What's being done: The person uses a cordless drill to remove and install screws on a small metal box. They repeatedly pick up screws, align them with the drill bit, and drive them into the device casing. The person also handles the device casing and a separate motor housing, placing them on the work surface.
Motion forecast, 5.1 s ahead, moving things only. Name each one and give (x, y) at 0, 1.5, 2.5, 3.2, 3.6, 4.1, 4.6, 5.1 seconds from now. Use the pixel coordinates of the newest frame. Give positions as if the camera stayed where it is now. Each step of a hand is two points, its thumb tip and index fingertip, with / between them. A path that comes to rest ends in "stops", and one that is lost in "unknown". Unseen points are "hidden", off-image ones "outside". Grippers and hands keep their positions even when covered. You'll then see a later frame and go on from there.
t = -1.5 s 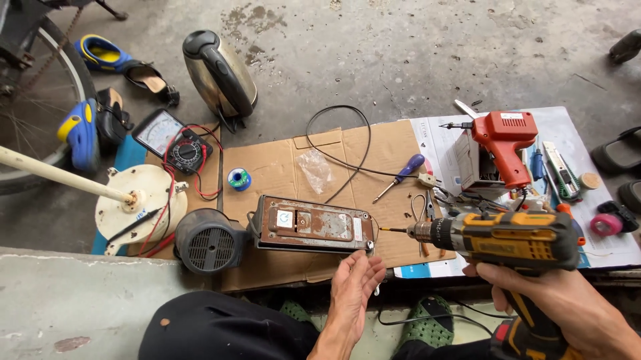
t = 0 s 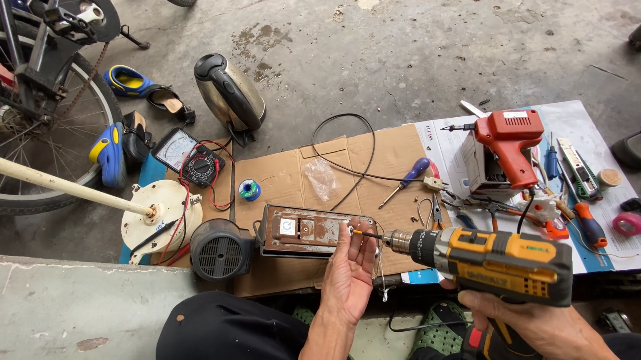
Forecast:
yellow and black cordless drill: (496, 272) (472, 241) (451, 217) (453, 195) (453, 196) (459, 194) (455, 188) (455, 188)
small white plastic foot with screw: (351, 230) (370, 227) (365, 227) (370, 225) (370, 225) hidden hidden hidden
left hand: (341, 229)/(355, 222) (373, 230)/(380, 221) (375, 232)/(385, 230) (360, 228)/(337, 227) (359, 224)/(343, 225) (339, 230)/(335, 203) (346, 266)/(354, 216) (345, 264)/(357, 210)
right hand: (470, 297)/(458, 273) (446, 260)/(443, 264) (432, 243)/(433, 247) (433, 223)/(435, 221) (433, 222)/(435, 224) (441, 195)/(446, 197) (385, 225)/(385, 217) (383, 230)/(384, 236)

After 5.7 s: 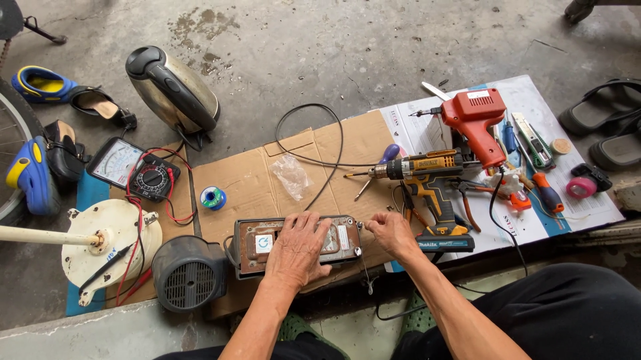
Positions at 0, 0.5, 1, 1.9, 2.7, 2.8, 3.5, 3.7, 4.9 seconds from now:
yellow and black cordless drill: (428, 178) (428, 178) (428, 178) (428, 178) (428, 178) (428, 178) (443, 178) (474, 196) (459, 257)
left hand: (325, 268)/(327, 220) (325, 268)/(329, 217) (324, 267)/(328, 216) (346, 264)/(342, 217) (345, 261)/(342, 218) (345, 260)/(343, 218) (349, 263)/(339, 223) stops
right hand: (365, 225)/(366, 231) (363, 228)/(362, 228) (362, 238)/(358, 242) (360, 230)/(357, 231) (372, 223)/(368, 223) (381, 217)/(375, 210) (424, 193)/(436, 203) (453, 207)/(452, 202) (437, 282)/(441, 282)

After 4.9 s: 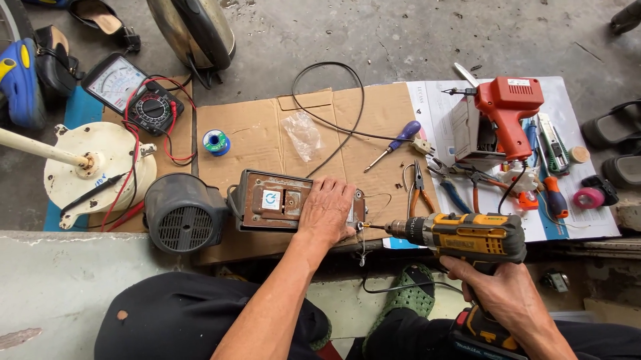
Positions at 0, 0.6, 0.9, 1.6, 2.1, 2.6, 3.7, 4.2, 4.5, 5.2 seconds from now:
yellow and black cordless drill: (474, 243) (468, 239) (470, 236) (478, 239) (522, 216) (481, 186) (466, 180) stops
left hand: (350, 231)/(350, 192) (350, 231)/(349, 198) (351, 231)/(351, 203) (354, 231)/(355, 220) (358, 226)/(358, 214) (342, 174)/(340, 164) (336, 232)/(339, 182) (335, 233)/(338, 191) (335, 230)/(352, 187) (335, 234)/(347, 193)
right hand: (448, 263)/(449, 265) (442, 262)/(441, 264) (441, 260)/(440, 262) (447, 260)/(443, 263) (497, 223)/(484, 216) (463, 184)/(462, 185) (369, 209)/(367, 214) (369, 201)/(367, 207) (370, 202)/(362, 203) (374, 212)/(362, 205)

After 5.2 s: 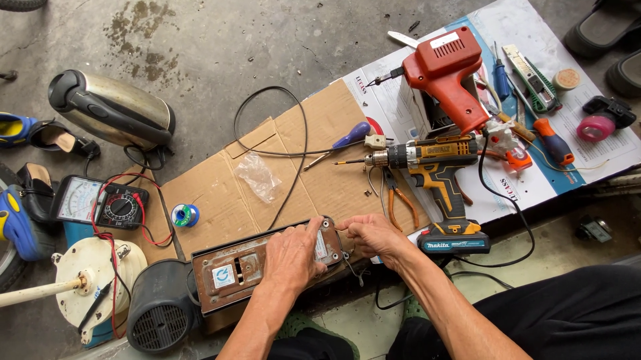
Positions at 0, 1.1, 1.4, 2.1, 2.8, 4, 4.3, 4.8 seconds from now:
left hand: (322, 269)/(320, 223) (321, 272)/(317, 225) (318, 274)/(317, 222) (317, 272)/(303, 226) (319, 269)/(304, 232) (320, 269)/(305, 229) stops
right hand: (350, 235)/(338, 231) (343, 227)/(342, 229) (348, 234)/(345, 239) (356, 227)/(354, 234) (349, 224)/(349, 231) (350, 221)/(354, 227) (346, 222)/(353, 229) (345, 225)/(352, 230)

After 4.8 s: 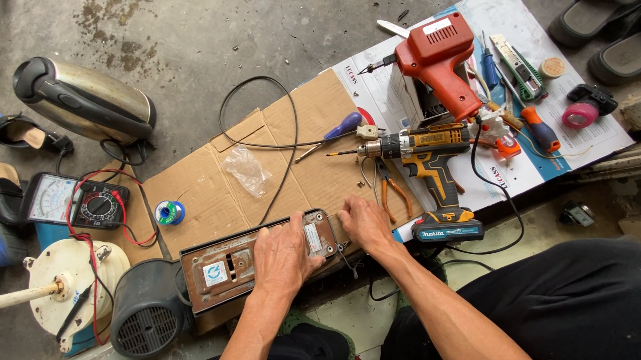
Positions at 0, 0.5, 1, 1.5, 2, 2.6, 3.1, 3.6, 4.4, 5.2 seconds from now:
yellow and black cordless drill: (429, 152) (429, 152) (429, 152) (429, 152) (429, 152) (438, 150) (502, 243) (480, 282) (486, 282) (483, 268)
small white plastic foot with screw: hidden hidden hidden hidden hidden (326, 248) (281, 258) (280, 256) (283, 262) (327, 234)
left hand: (317, 261)/(297, 218) (316, 260)/(298, 216) (284, 219)/(296, 205) (284, 202)/(286, 199) (285, 197)/(284, 192) (313, 253)/(324, 231) (267, 264)/(283, 258) (264, 259)/(290, 248) (264, 263)/(289, 252) (314, 234)/(332, 228)
right hand: (339, 216)/(346, 221) (335, 216)/(342, 220) (334, 208)/(334, 205) (328, 219)/(331, 217) (331, 211)/(337, 203) (429, 189)/(448, 181) (486, 285)/(462, 234) (456, 316)/(459, 267) (457, 317)/(470, 267) (454, 300)/(447, 257)

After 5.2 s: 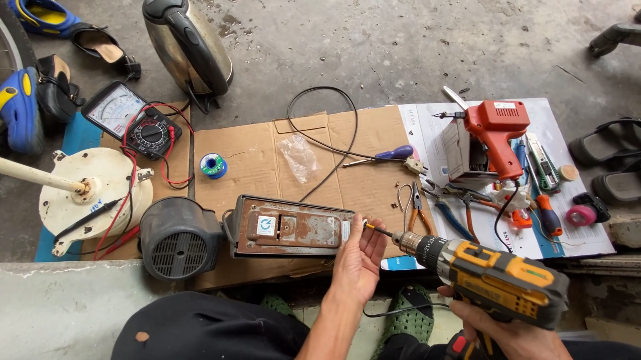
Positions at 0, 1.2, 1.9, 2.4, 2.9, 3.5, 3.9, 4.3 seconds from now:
yellow and black cordless drill: (496, 283) (466, 247) (456, 206) (452, 196) (450, 196) (450, 202) (530, 167) (520, 201)
small white plastic foot with screw: (364, 223) (355, 218) (352, 211) stops
left hand: (355, 218)/(368, 220) (355, 221)/(363, 215) (328, 234)/(318, 253) (328, 231)/(322, 247) (330, 232)/(322, 243) (331, 233)/(320, 243) (332, 240)/(320, 261) (346, 275)/(331, 273)
right hand: (460, 307)/(459, 273) (438, 265)/(431, 265) (431, 230)/(431, 236) (433, 220)/(434, 221) (433, 221)/(435, 221) (434, 231)/(434, 226) (491, 190)/(492, 191) (487, 220)/(490, 215)

